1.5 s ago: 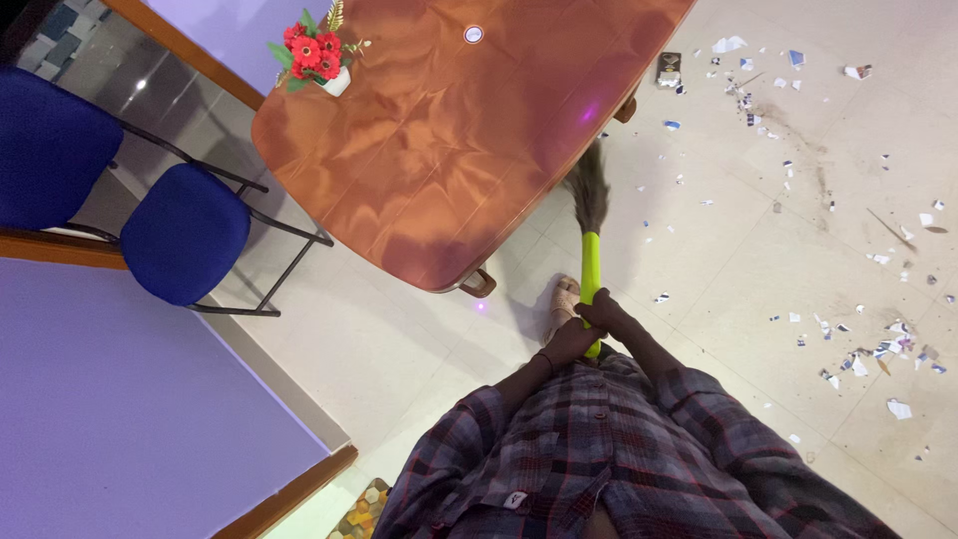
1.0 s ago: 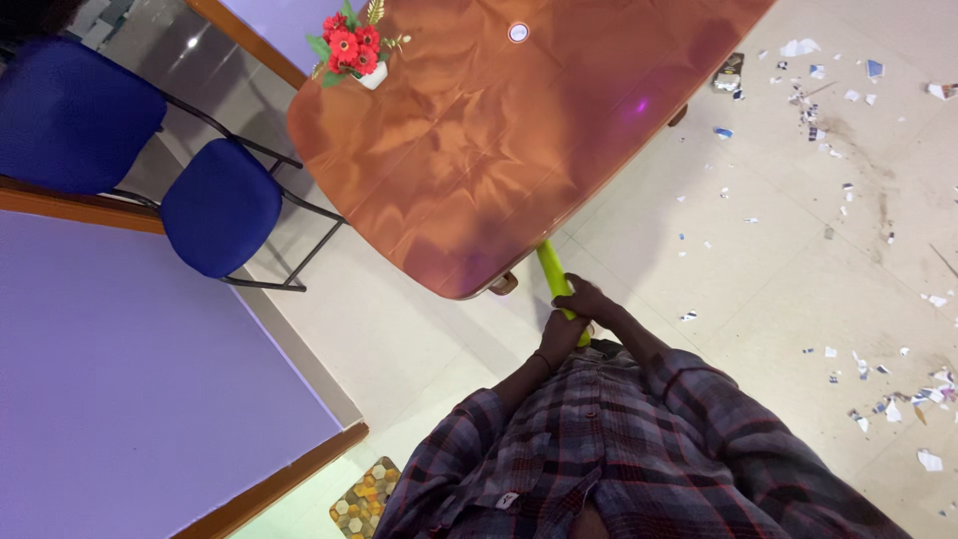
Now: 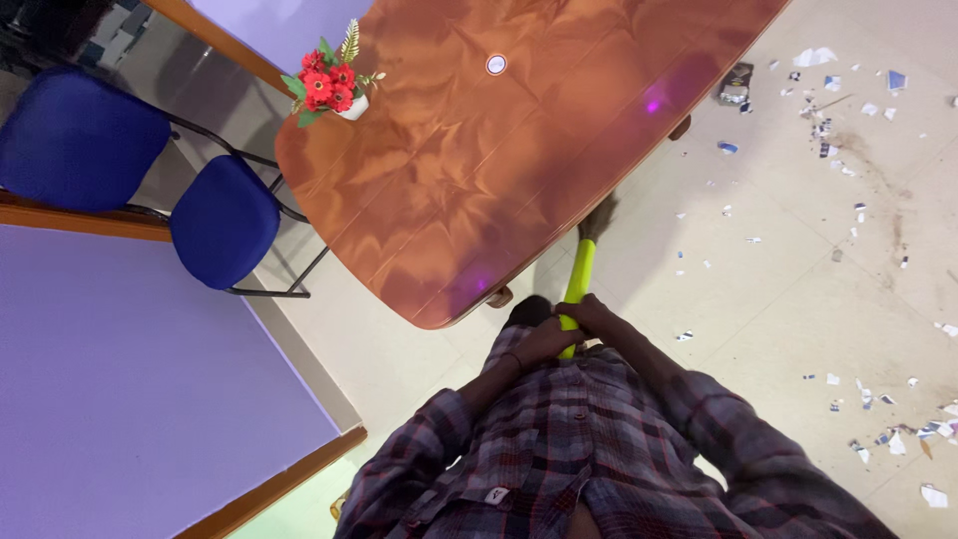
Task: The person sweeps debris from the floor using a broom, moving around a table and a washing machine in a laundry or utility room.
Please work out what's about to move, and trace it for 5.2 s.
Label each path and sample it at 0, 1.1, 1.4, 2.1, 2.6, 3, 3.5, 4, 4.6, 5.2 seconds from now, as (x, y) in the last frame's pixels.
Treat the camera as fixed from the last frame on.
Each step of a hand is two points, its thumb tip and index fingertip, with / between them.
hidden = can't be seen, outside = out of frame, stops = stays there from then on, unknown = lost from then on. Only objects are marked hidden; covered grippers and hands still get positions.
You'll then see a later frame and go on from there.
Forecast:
grass broom with neon green handle: (587, 246) (512, 285) (524, 274) (563, 237) (620, 269) (566, 233) (559, 257) (573, 226) (587, 267) (562, 243)
left hand: (583, 336)/(580, 343) (576, 300)/(579, 312) (556, 286)/(555, 281) (577, 291)/(574, 289) (565, 351)/(556, 341) (552, 339)/(555, 339) (588, 323)/(587, 315) (590, 327)/(590, 325) (600, 333)/(594, 343) (597, 334)/(597, 337)
right hand: (555, 308)/(566, 318) (535, 309)/(529, 299) (526, 276)/(523, 265) (553, 273)/(551, 278) (570, 320)/(570, 339) (535, 302)/(553, 325) (555, 301)/(566, 314) (566, 294)/(571, 299) (560, 308)/(568, 317) (554, 309)/(565, 316)

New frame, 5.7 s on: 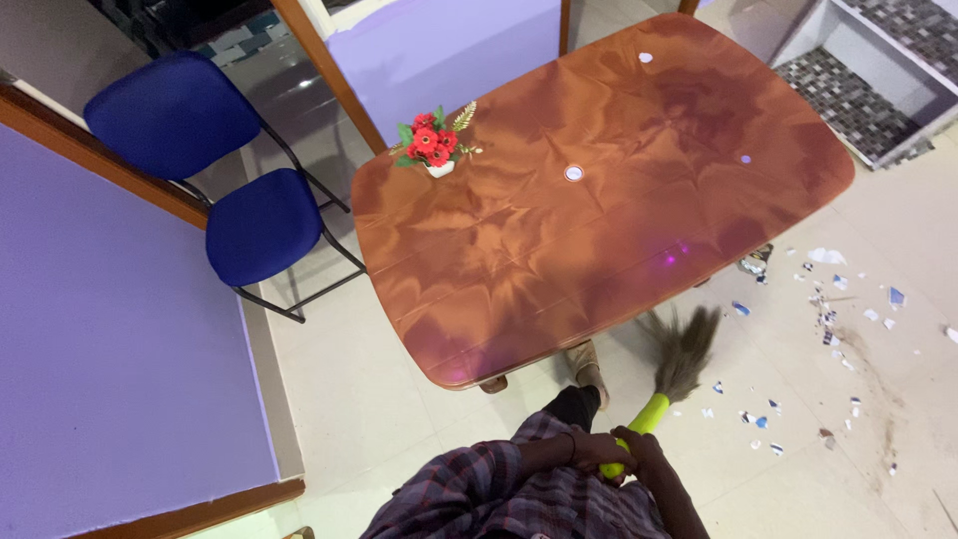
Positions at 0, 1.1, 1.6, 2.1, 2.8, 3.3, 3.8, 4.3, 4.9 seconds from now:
grass broom with neon green handle: (660, 398) (717, 363) (711, 335) (792, 337) (776, 313) (848, 281) (809, 292) (887, 268) (831, 273)
left hand: (641, 470)/(636, 476) (722, 440)/(712, 449) (754, 411)/(743, 422) (822, 399)/(814, 404) (842, 385)/(837, 380) (844, 385)/(839, 369) (841, 371)/(828, 383) (898, 358)/(880, 371) (871, 361)/(852, 375)
right hand: (610, 444)/(605, 428) (687, 415)/(678, 398) (707, 396)/(694, 375) (751, 383)/(745, 372) (760, 354)/(766, 367) (788, 340)/(802, 350) (791, 341)/(795, 358) (840, 333)/(849, 345) (813, 333)/(819, 346)

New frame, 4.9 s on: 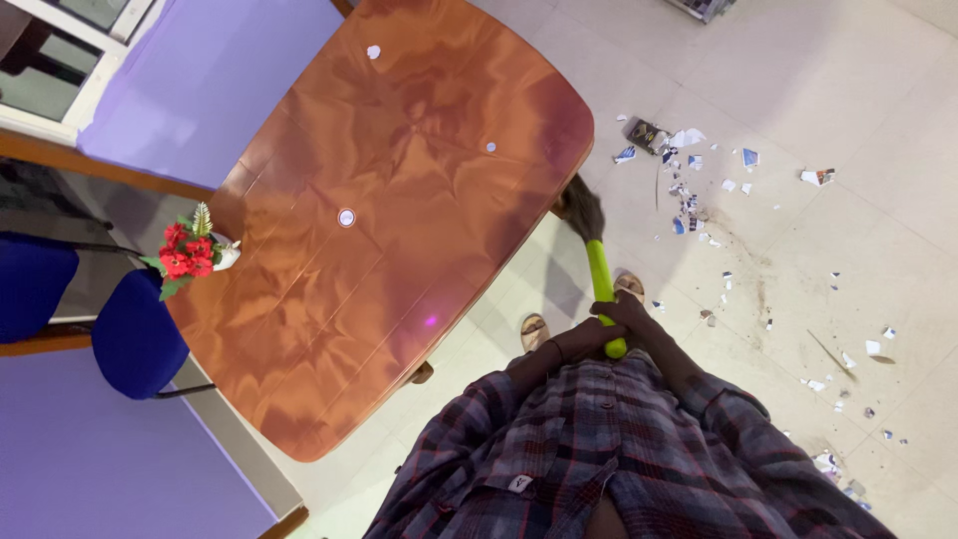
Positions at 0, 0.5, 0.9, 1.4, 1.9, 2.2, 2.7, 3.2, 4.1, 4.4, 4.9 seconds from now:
grass broom with neon green handle: (594, 243) (644, 206) (607, 183) (656, 226) (593, 300) (492, 341) (498, 283) (534, 339) (595, 268) (578, 266) (625, 252)
small dark printed box: (645, 135) (660, 120) (690, 89) (681, 101) stops
left hand: (625, 330)/(623, 339) (635, 326)/(630, 328) (644, 305)/(642, 307) (656, 303)/(647, 319) (596, 396)/(574, 402) (560, 475)/(516, 459) (534, 359)/(528, 349) (531, 408)/(516, 375) (557, 384)/(556, 349) (588, 370)/(591, 376) (615, 355)/(613, 363)
right hand: (589, 308)/(609, 307) (611, 287)/(636, 277) (607, 277)/(629, 252) (625, 283)/(639, 283) (582, 341)/(569, 345) (538, 385)/(534, 394) (502, 329)/(499, 330) (529, 363)/(521, 367) (550, 329)/(589, 306) (560, 328)/(588, 303) (593, 314)/(625, 296)

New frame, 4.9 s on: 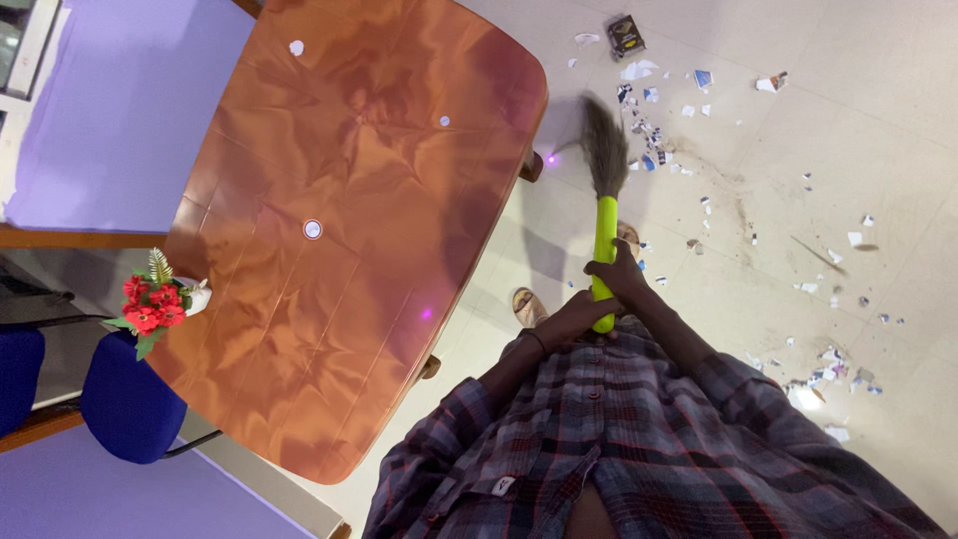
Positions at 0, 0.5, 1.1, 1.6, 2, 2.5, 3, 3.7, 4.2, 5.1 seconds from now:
grass broom with neon green handle: (608, 199) (564, 136) (644, 136) (645, 134) (633, 230) (631, 242) (582, 323) (617, 374) (612, 441) outside
left hand: (621, 304)/(620, 313) (624, 225)/(627, 230) (659, 202)/(662, 213) (674, 231)/(670, 240) (659, 273)/(656, 276) (627, 342)/(626, 352) (622, 382)/(625, 395) (653, 498)/(652, 493) (635, 517)/(639, 526) outside
right hand: (589, 270)/(616, 244) (593, 204)/(594, 192) (638, 189)/(634, 198) (622, 209)/(634, 208) (620, 272)/(614, 265) (605, 319)/(601, 308) (594, 356)/(592, 354) (612, 437)/(631, 403) (604, 473)/(620, 458) outside

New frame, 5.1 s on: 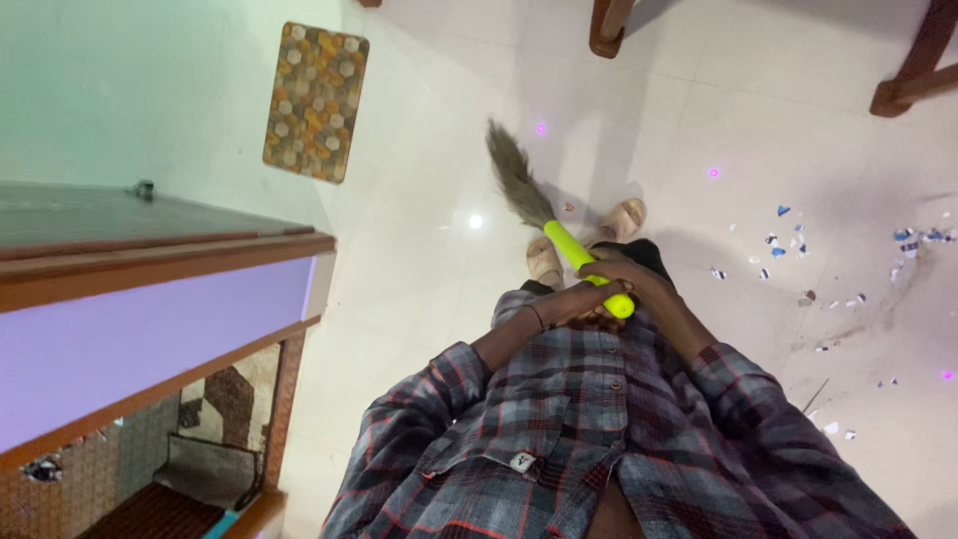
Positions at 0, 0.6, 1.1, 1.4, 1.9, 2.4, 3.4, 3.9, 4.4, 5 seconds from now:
grass broom with neon green handle: (551, 226) (522, 192) (458, 301) (386, 309) (363, 356) (284, 367) (247, 429) (287, 448) (258, 516) (266, 479)
left hand: (627, 286)/(629, 311) (577, 250)/(594, 269) (535, 286)/(557, 291) (481, 303)/(499, 303) (406, 326)/(431, 320) (330, 329)/(362, 315) (223, 370)/(250, 343) (255, 415)/(256, 398) (212, 447)/(222, 431) (226, 449)/(233, 432)
right hand: (579, 273)/(584, 264) (557, 252)/(560, 240) (519, 302)/(517, 295) (464, 312)/(455, 290) (413, 337)/(410, 321) (347, 338)/(337, 324) (280, 367)/(286, 364) (298, 408)/(303, 397) (260, 447)/(269, 442) (273, 439)/(276, 425)

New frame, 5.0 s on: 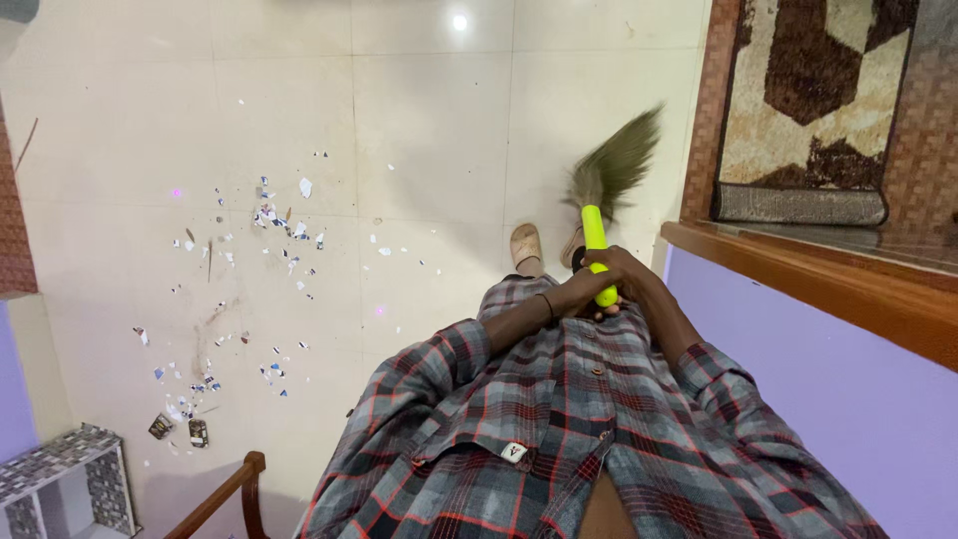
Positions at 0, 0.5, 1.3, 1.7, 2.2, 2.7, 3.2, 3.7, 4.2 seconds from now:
grass broom with neon green handle: (590, 208) (657, 78) (605, 99) (673, 3) (613, 26) outside (548, 26) outside outside
left hand: (623, 274)/(622, 287) (683, 216)/(677, 221) (684, 187)/(681, 195) (692, 149)/(687, 158) (680, 98)/(678, 108) (684, 45)/(680, 49) (653, 14)/(658, 33) outside outside
right hand: (587, 260)/(591, 268) (642, 182)/(650, 166) (625, 174)/(625, 174) (653, 117)/(666, 100) (632, 93)/(636, 100) (625, 36)/(623, 27) (598, 54)/(599, 57) outside outside

